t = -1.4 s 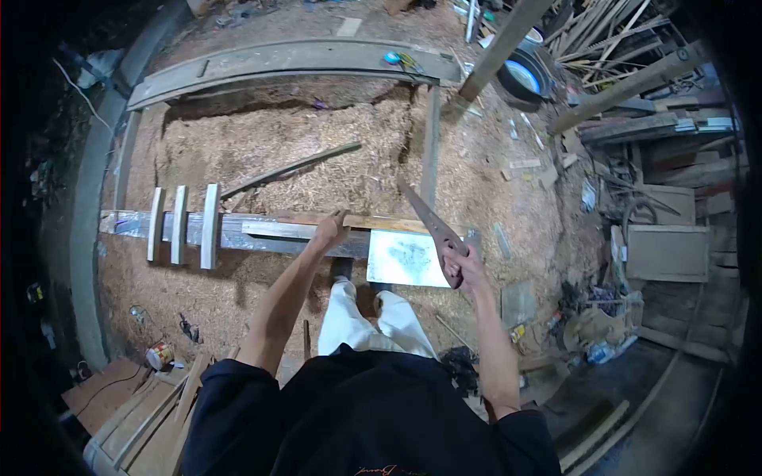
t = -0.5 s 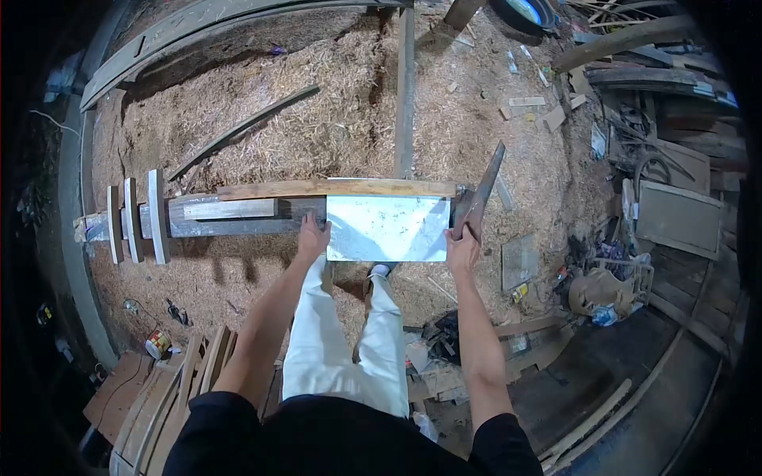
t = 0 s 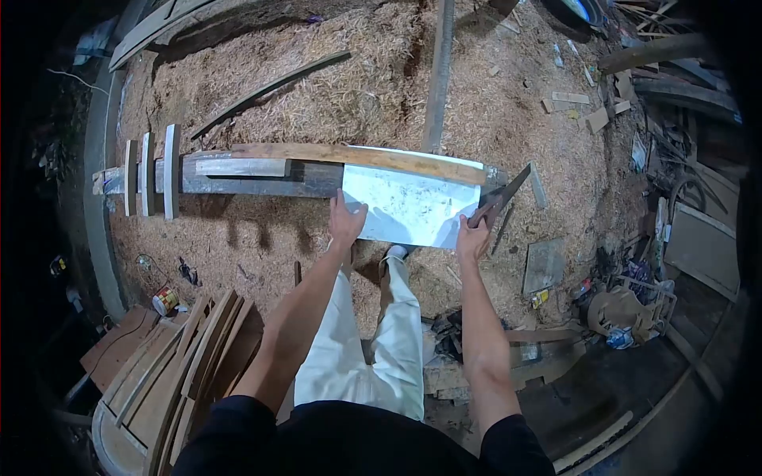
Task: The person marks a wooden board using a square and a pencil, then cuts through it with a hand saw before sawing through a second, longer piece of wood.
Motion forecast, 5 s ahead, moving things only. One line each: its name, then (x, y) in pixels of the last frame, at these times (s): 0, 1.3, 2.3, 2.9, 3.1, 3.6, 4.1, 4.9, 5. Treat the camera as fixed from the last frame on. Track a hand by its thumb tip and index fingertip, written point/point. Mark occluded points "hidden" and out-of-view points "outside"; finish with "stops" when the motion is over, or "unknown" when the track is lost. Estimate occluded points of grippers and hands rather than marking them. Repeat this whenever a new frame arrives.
hand saw with wooden handle: (501, 198) (499, 151) (274, 118) (279, 116) (306, 112) (485, 144) (567, 179) (572, 165) (575, 189)
long light-brown wooden strip: (362, 156) (375, 161) (222, 170) (221, 170) (235, 167) (343, 170) (442, 178) (450, 167) (455, 171)
white rectangular sheet: (411, 199) (420, 208) (389, 234) stops
left hand: (366, 207)/(339, 190) (354, 157)/(362, 135) (195, 177)/(201, 162) (190, 175)/(195, 162) (208, 173)/(212, 157) (332, 179)/(339, 157) (447, 189)/(458, 171) (453, 174)/(459, 159) (461, 177)/(466, 161)
right hand: (462, 218)/(473, 216) (475, 211)/(489, 203) (279, 176)/(281, 165) (279, 175)/(284, 163) (306, 178)/(311, 168) (473, 213)/(484, 205) (555, 226)/(562, 219) (551, 196)/(558, 189) (554, 220)/(558, 213)

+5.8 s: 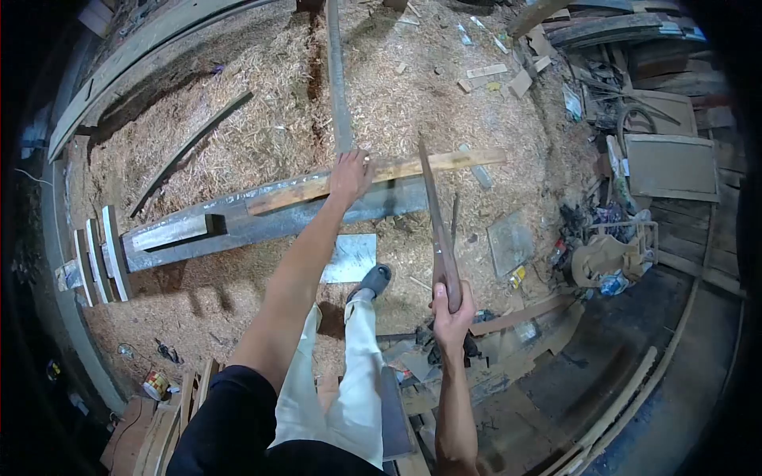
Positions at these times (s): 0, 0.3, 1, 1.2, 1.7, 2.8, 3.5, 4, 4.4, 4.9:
hand saw with wooden handle: (438, 228) (428, 193) (416, 176) (415, 180) (411, 174) (399, 174) (402, 187) stops
right hand: (442, 285)/(443, 286) (434, 238)/(436, 249) (427, 215)/(426, 230) (422, 215)/(422, 228) (418, 214)/(416, 224) (407, 210)/(408, 214) (415, 234)/(415, 234) (414, 232)/(415, 234) (413, 222)/(415, 225) (418, 232)/(417, 231)

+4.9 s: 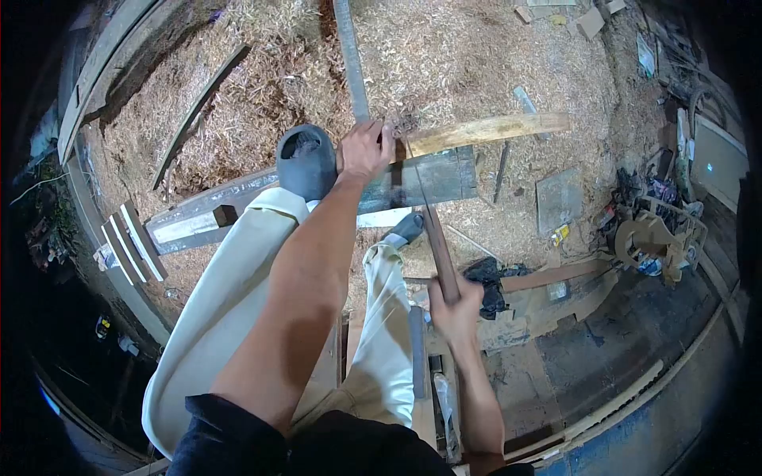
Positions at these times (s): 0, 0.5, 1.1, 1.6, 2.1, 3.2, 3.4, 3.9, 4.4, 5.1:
hand saw with wooden handle: (427, 207) (432, 218) (433, 221) (432, 218) (434, 221) (422, 181) (421, 194) (430, 194) (427, 207) (424, 192)
right hand: (432, 283)/(434, 275) (438, 290)/(439, 283) (442, 292)/(440, 292) (434, 283)/(437, 280) (443, 294)/(442, 288) (422, 221)/(428, 227) (424, 244)/(430, 251) (431, 247)/(436, 235) (430, 268)/(436, 271) (422, 242)/(429, 250)

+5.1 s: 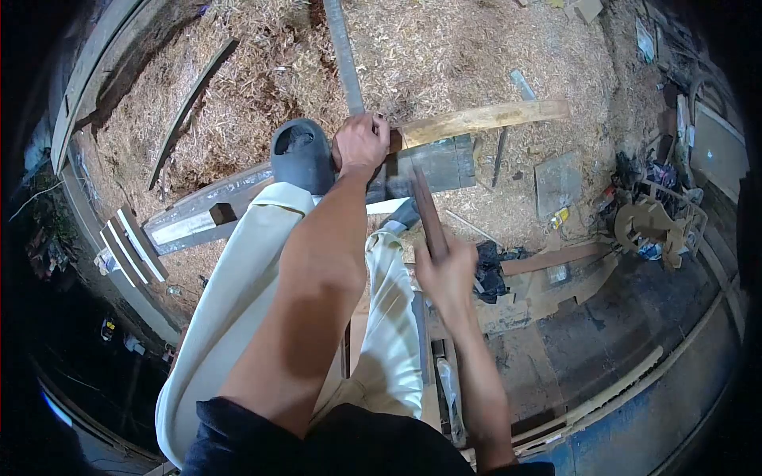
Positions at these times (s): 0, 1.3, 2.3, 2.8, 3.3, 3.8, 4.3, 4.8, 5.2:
hand saw with wooden handle: (421, 187) (426, 205) (423, 195) (425, 190) (422, 192) (423, 200) (428, 204) (426, 206) (406, 144)
right hand: (421, 239)/(428, 246) (431, 275)/(437, 281) (425, 255)/(433, 257) (426, 245)/(431, 249) (422, 245)/(428, 236) (427, 269)/(433, 256) (436, 270)/(442, 276) (430, 273)/(435, 274) (407, 191)/(416, 201)

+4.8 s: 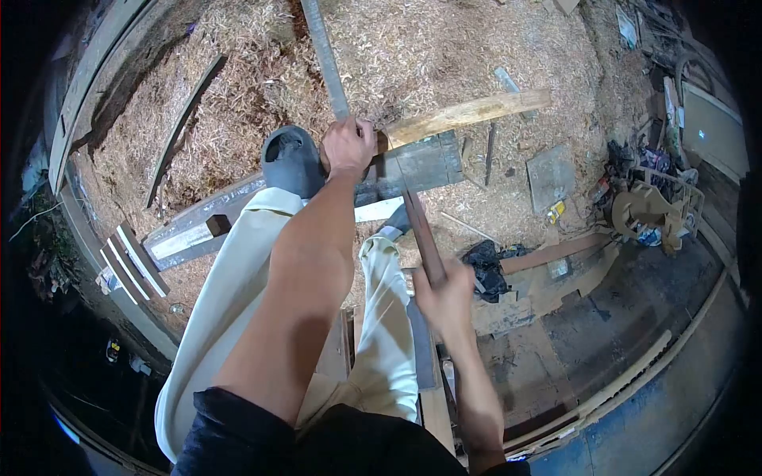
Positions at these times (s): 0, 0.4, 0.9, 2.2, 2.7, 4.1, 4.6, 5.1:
hand saw with wooden handle: (411, 199) (388, 141) (393, 154) (417, 224) (421, 225) (380, 139) (389, 152) (394, 159)
left hand: (362, 122)/(357, 130) (359, 126)/(356, 129) (358, 127)/(357, 130) (359, 128)/(358, 130) (358, 126)/(356, 129) (346, 110)/(347, 126) stops
right hand: (419, 264)/(425, 266) (392, 186)/(402, 196) (395, 194)/(403, 196) (429, 296)/(432, 299) (429, 290)/(429, 289) (393, 188)/(405, 199) (398, 198)/(408, 206) (399, 212)/(412, 223)

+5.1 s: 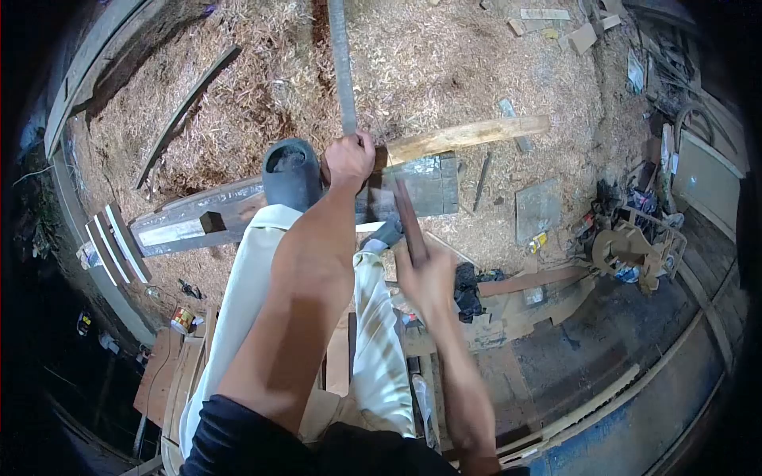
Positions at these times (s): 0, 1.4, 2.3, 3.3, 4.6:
hand saw with wooden handle: (402, 195) (391, 167) (402, 213) (404, 212) (399, 195)
right hand: (402, 247)/(412, 257) (387, 206)/(396, 216) (407, 281)/(414, 282) (408, 273)/(413, 275) (395, 232)/(403, 239)

